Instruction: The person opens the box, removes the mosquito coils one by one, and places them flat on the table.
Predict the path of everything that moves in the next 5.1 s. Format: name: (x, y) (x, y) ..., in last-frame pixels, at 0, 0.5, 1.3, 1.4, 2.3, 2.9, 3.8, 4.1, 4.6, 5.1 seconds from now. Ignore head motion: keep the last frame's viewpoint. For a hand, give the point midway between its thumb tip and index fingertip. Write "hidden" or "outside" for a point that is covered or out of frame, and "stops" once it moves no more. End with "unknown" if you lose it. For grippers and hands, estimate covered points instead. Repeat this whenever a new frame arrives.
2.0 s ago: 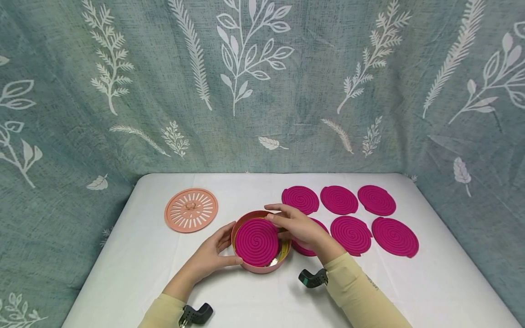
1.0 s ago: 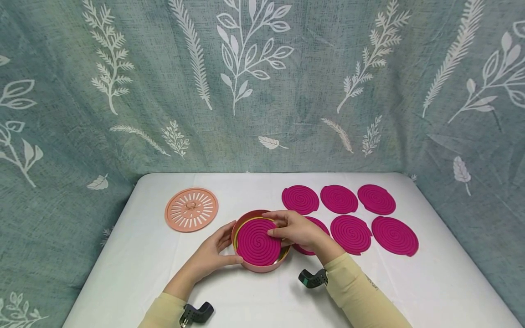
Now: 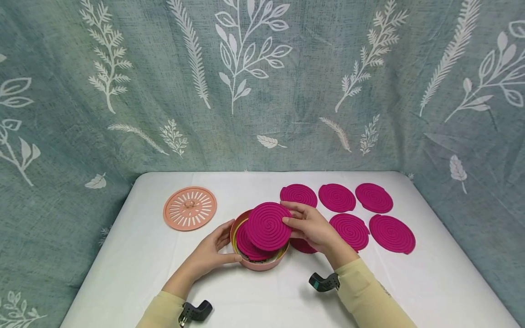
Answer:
magenta spiral mosquito coil: (269, 226) (286, 224) (309, 238) (311, 240) (319, 271) (320, 277) (319, 281) stops
right hand: (286, 209) (305, 210) (329, 224) (331, 226) (338, 252) (336, 258) (340, 261) (345, 260) (352, 250) (331, 219)

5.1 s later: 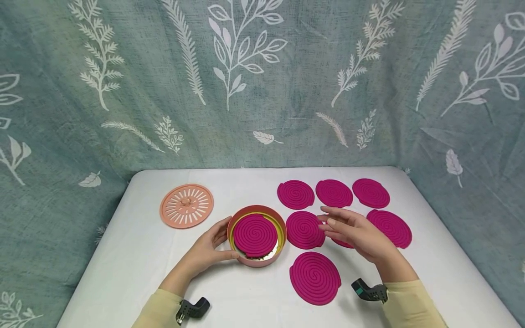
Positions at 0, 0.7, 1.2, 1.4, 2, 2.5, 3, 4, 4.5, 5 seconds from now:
right hand: (328, 214) (281, 206) (266, 207) (262, 208) (258, 207) (259, 206) (263, 200) (267, 209) (267, 216) (269, 216)

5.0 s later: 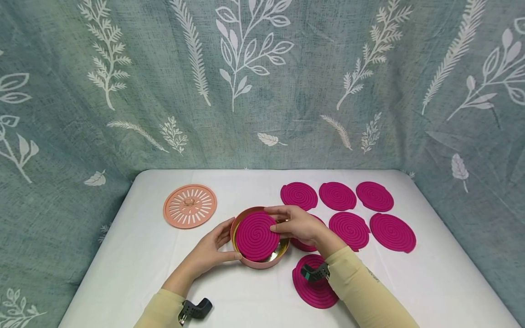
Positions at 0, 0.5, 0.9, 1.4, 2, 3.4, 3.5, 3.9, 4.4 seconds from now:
magenta spiral mosquito coil: (258, 237) (263, 229) (273, 224) (296, 222) (324, 230) (369, 268) (371, 270) (376, 276) (376, 279)
right hand: (272, 218) (280, 212) (292, 209) (317, 209) (346, 219) (392, 256) (394, 259) (399, 266) (394, 268)

